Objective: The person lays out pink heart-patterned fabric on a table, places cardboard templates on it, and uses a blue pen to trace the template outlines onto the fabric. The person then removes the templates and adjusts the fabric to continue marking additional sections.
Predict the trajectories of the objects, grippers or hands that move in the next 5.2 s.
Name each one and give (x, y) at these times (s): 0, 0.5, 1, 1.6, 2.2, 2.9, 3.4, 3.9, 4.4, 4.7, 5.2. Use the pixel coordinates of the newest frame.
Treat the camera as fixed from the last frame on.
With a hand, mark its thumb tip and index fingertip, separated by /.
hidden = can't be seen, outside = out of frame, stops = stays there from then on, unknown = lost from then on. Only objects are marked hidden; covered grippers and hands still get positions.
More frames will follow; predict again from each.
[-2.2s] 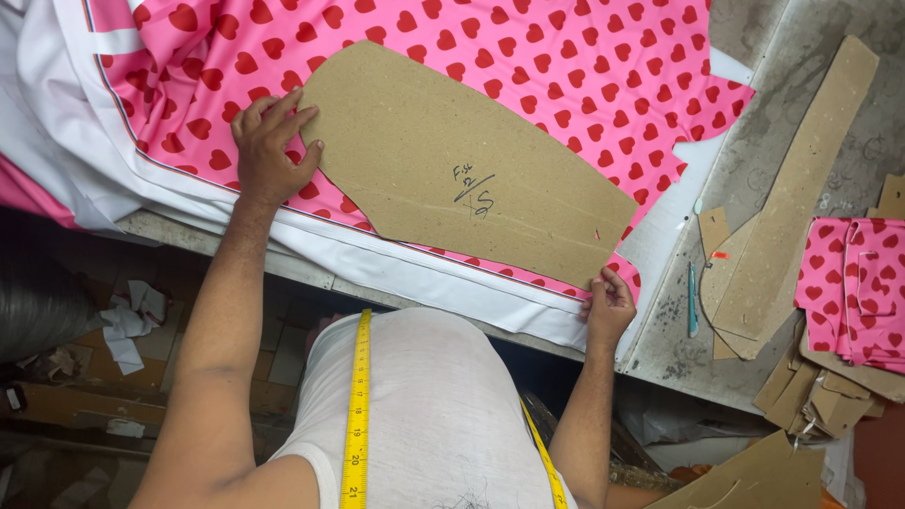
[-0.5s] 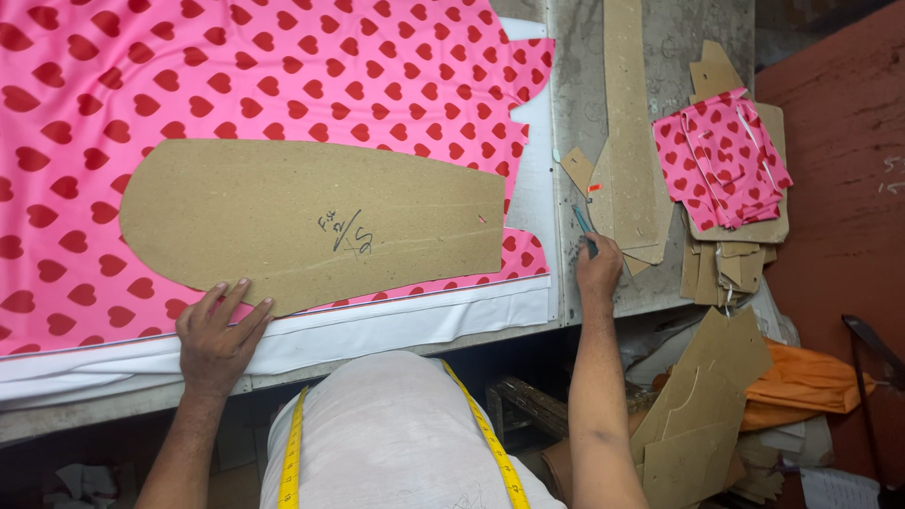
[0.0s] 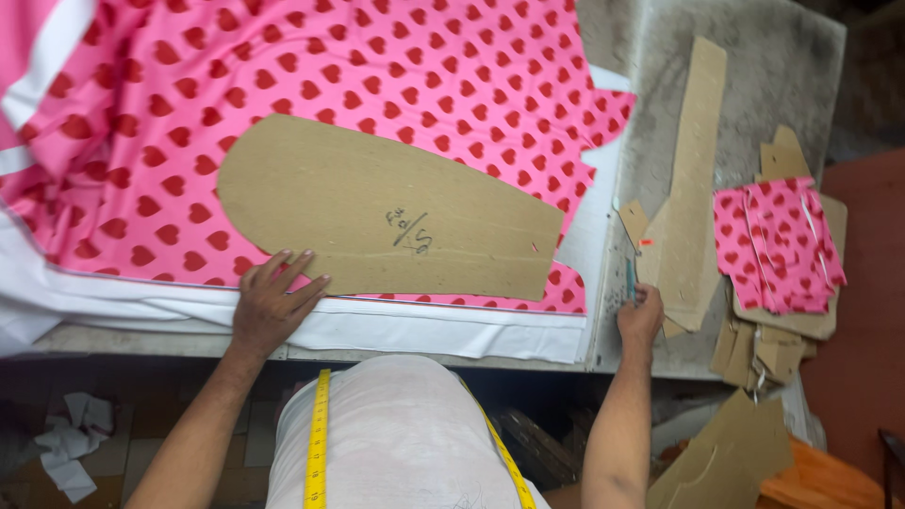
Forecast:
blue pen-like cutter: (631, 280) (498, 235) (295, 121) (310, 124) (605, 231) (567, 237) (545, 320) (522, 310) (345, 303) (352, 303) (545, 299)
left hand: (320, 298)/(325, 279) (316, 220)/(296, 181) (344, 206)/(289, 148) (352, 205)/(297, 150) (337, 202)/(285, 148) (528, 282)/(549, 218) (528, 285)/(547, 221) (389, 271)/(392, 232) (328, 295)/(343, 241) (346, 275)/(362, 226) (340, 265)/(363, 226)
right hand: (627, 300)/(637, 286) (495, 242)/(495, 222) (310, 135)/(299, 110) (329, 135)/(312, 125) (601, 242)/(599, 229) (558, 237)/(564, 222) (535, 330)/(540, 313) (509, 305)/(512, 285) (367, 312)/(346, 298) (373, 315)/(350, 300) (556, 307)/(540, 296)

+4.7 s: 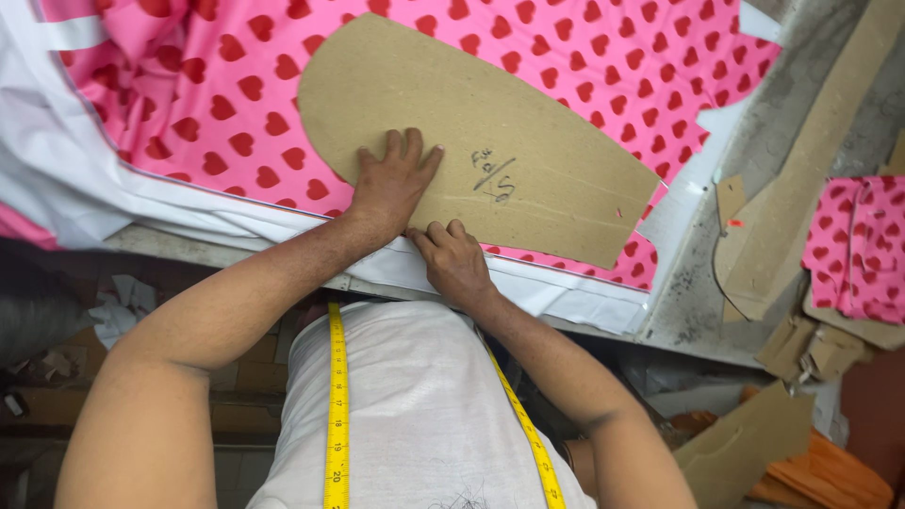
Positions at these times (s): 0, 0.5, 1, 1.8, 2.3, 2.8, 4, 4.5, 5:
blue pen-like cutter: (416, 236) (614, 267) (654, 273) (309, 43) (327, 37) outside (303, 106) (383, 209) (401, 235)
left hand: (407, 202)/(433, 150) (403, 190)/(433, 150) (392, 192)/(417, 158) (412, 148)/(373, 94) (413, 153)/(373, 95) (416, 152)/(375, 100) (308, 76)/(372, 49) (299, 76)/(366, 46) (319, 62)/(353, 27)
right hand: (431, 251)/(410, 230) (621, 273)/(607, 259) (646, 271)/(644, 256) (329, 51)/(304, 45) (351, 32)/(315, 38) outside (304, 126)/(297, 98) (390, 226)/(379, 199) (400, 249)/(398, 227)

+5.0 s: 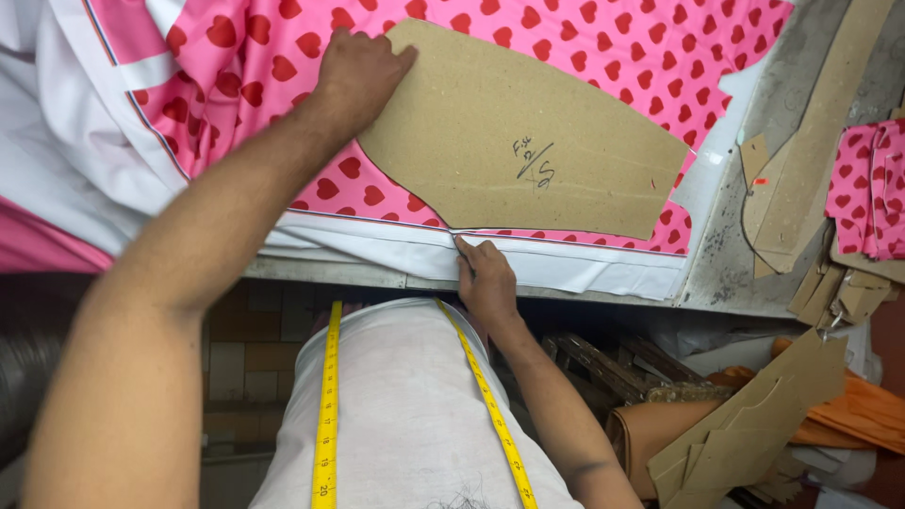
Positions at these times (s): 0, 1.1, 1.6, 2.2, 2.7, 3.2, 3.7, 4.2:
blue pen-like cutter: (462, 252) (699, 207) (703, 212) (727, 200) (735, 224) (686, 237) (682, 250) (683, 274)
sleeve-shaped pink fabric piece: hidden (465, 159) (483, 157) (520, 144) (512, 113) (490, 150) (483, 166) (485, 169)
left hand: (372, 91)/(403, 52) (385, 56)/(364, 34) (408, 91)/(366, 55) (428, 68)/(411, 51) (340, 76)/(361, 79) (365, 141)/(334, 105) (377, 148)/(351, 105) (427, 152)/(404, 109)
right hand: (462, 265)/(460, 243) (665, 196)/(698, 193) (680, 203)/(687, 199) (697, 186)/(701, 181) (734, 203)/(741, 199) (676, 229)/(676, 214) (657, 235)/(659, 226) (662, 267)/(671, 269)

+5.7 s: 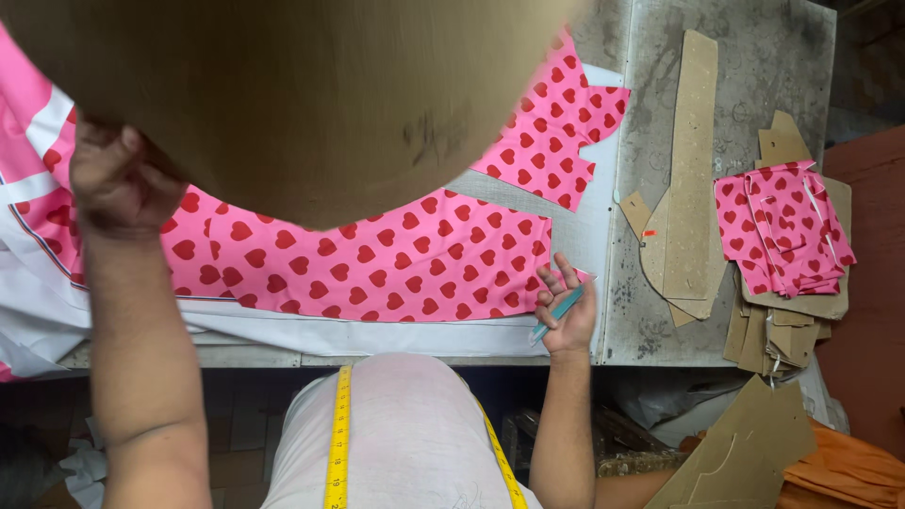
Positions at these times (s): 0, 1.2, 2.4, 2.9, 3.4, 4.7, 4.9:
sleeve-shaped cardboard template: (311, 92) (367, 254) (369, 253) (372, 251) (377, 243) stops
blue pen-like cutter: (559, 311) (568, 298) (562, 292) (568, 296) (456, 221) (584, 225) (593, 238)
thin white and pink fabric trimming: hidden hidden hidden hidden (391, 177) (433, 183) (461, 264)
left hand: (143, 131)/(142, 104) (247, 209)/(242, 185) (250, 218)/(242, 195) (259, 217)/(251, 194) (378, 239)/(356, 199) (392, 169)/(377, 163) (438, 276)/(439, 265)
right hand: (593, 275)/(558, 257) (537, 290)/(547, 274) (534, 285)/(545, 270) (536, 287)/(546, 274) (457, 239)/(457, 210) (574, 219)/(584, 199) (463, 282)/(489, 236)

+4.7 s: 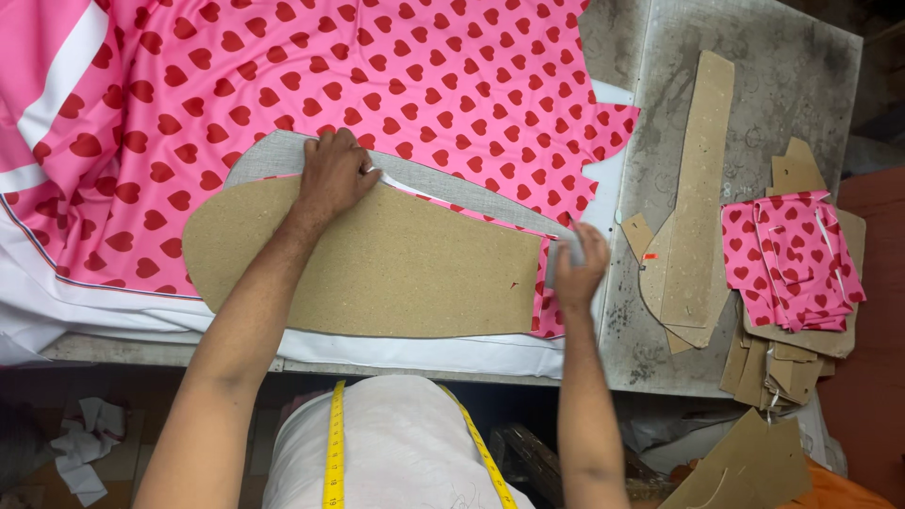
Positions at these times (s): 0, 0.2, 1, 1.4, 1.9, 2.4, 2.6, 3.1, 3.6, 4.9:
sleeve-shaped cardboard template: (365, 264) (365, 264) (345, 278) (459, 259) outside outside stops
blue pen-like cutter: (574, 247) (582, 262) (582, 262) (582, 262) (582, 262) (582, 262) (582, 262) (582, 262) (582, 262) (432, 300)
large pink heart-patterned fabric: (353, 78) (353, 78) (353, 78) (353, 78) (353, 78) (353, 78) (353, 78) (353, 78) (353, 78) (238, 122)
sleeve-shaped pink fabric piece: (542, 276) (542, 276) (542, 276) (542, 276) (369, 272) (396, 270) (416, 280) (568, 244) (767, 256) (767, 256)
thin white and pink fabric trimming: (421, 197) (441, 284) hidden hidden hidden hidden hidden hidden hidden hidden
left hand: (381, 178)/(366, 172) (417, 295)/(419, 284) (212, 324)/(183, 300) (275, 266)/(255, 240) (247, 233)/(223, 220) (358, 282)/(343, 227) (371, 288)/(344, 273) (429, 346)/(436, 327) (237, 332)/(236, 321) (241, 303)/(223, 285)
right hand: (564, 241)/(575, 222) (444, 301)/(473, 256) (517, 304)/(528, 289) (600, 451)/(606, 437) outside (558, 426)/(588, 424) (511, 378)/(512, 366) (644, 260)/(655, 235) (658, 271)/(665, 260) (420, 290)/(439, 276)

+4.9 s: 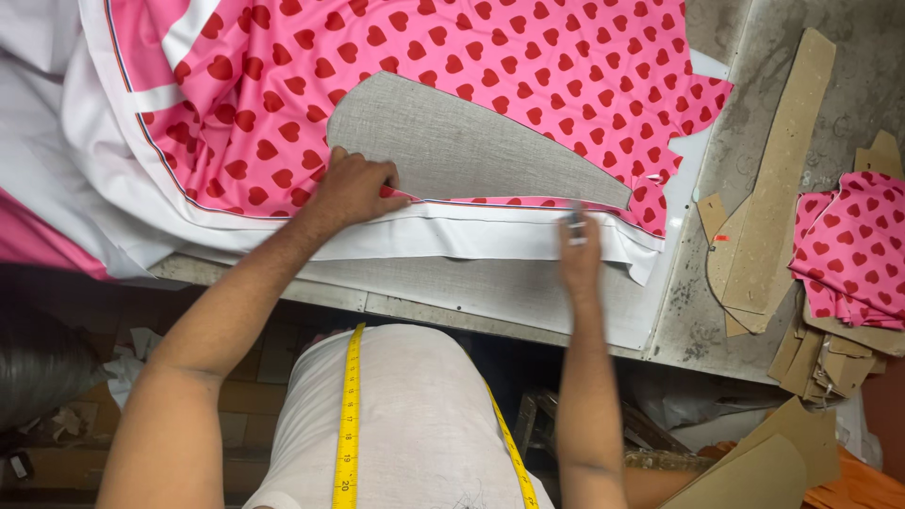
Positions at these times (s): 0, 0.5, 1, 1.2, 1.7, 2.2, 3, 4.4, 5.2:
blue pen-like cutter: (577, 223) (447, 232) (428, 226) (425, 224) (500, 308) (624, 328) (689, 291) stops
large pink heart-patterned fabric: (410, 42) (401, 39) (409, 42) (414, 43) (483, 49) (493, 43) (526, 19) (455, 156) hidden
white fabric strip with pink edge: (537, 230) (537, 230) (537, 230) (537, 230) (537, 230) (395, 270) hidden hidden hidden
left hand: (402, 205)/(386, 189) (396, 213)/(382, 196) (403, 206)/(386, 198) (403, 209)/(387, 200) (419, 218)/(401, 200) (290, 243)/(310, 250) (360, 236)/(338, 205) (314, 275)/(291, 247) unknown
right hand: (559, 217)/(574, 207) (445, 240)/(439, 232) (421, 233)/(426, 210) (422, 238)/(423, 217) (489, 312)/(500, 291) (611, 318)/(616, 307) (649, 181)/(670, 188) (618, 312)/(628, 298) (636, 351)/(656, 341)

